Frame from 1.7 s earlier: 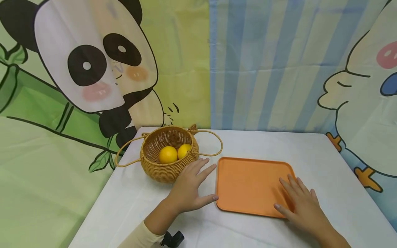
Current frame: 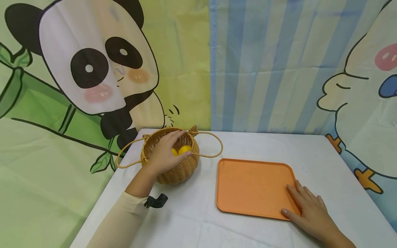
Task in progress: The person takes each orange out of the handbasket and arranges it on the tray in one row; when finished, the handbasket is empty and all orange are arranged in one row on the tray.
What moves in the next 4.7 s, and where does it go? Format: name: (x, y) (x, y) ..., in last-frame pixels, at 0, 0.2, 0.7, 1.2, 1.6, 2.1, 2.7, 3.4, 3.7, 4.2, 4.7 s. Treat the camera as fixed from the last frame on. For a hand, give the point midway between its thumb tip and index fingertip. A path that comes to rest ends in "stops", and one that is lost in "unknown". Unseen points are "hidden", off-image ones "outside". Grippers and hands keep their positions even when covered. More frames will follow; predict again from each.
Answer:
orange: (172, 154) (172, 154) (172, 154) (172, 154) (172, 154) (171, 156) (171, 156) (171, 152) (172, 148) (176, 142) (184, 140)
left hand: (187, 142) (185, 141) (183, 142) (181, 148) (178, 151) (173, 159) (173, 159) (173, 152) (175, 146) (179, 139) (186, 137)

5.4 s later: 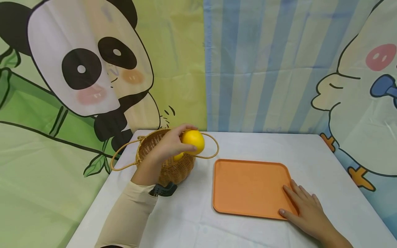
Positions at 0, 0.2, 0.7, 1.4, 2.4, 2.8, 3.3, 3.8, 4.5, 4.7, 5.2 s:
orange: (193, 143) (200, 145) (216, 151) (238, 163) (260, 177) (264, 181) (266, 185) (267, 185) (271, 185) stops
left hand: (196, 139) (204, 142) (220, 148) (242, 161) (264, 176) (269, 180) (271, 184) (272, 185) stops

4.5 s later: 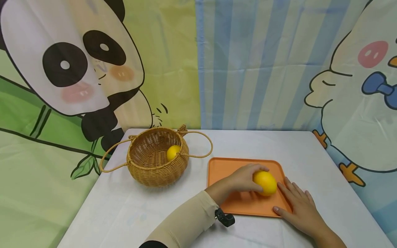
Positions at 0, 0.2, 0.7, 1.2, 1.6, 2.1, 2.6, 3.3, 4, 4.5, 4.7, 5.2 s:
left hand: (266, 182) (267, 182) (268, 181) (269, 181) (270, 180) (271, 183) (270, 184) (269, 183) (268, 182) (256, 171) (247, 164) (240, 158)

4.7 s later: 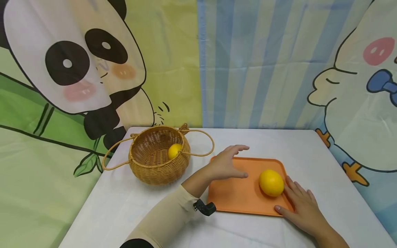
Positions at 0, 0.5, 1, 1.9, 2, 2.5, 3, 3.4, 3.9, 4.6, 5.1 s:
left hand: (249, 163) (241, 156) (229, 151) (203, 140) (201, 139) (184, 132) (176, 132) (174, 136) (175, 147) (177, 153) (177, 153)

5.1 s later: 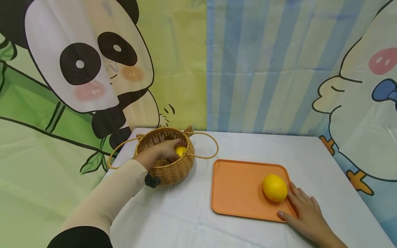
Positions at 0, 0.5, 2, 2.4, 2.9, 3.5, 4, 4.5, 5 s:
orange: (181, 152) (179, 149) (191, 135) (205, 141) (219, 151) (233, 173) (233, 182) stops
left hand: (182, 154) (179, 151) (188, 133) (203, 139) (219, 150) (233, 173) (235, 183) stops

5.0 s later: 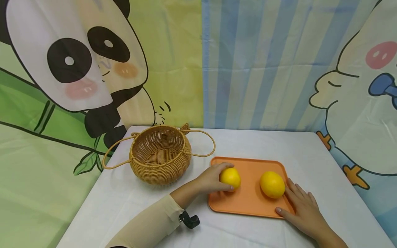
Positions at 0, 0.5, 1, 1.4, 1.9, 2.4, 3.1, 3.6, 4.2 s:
orange: (230, 179) (231, 179) (234, 179) (234, 179) (234, 180) (236, 180) (234, 179) (234, 179) (243, 181)

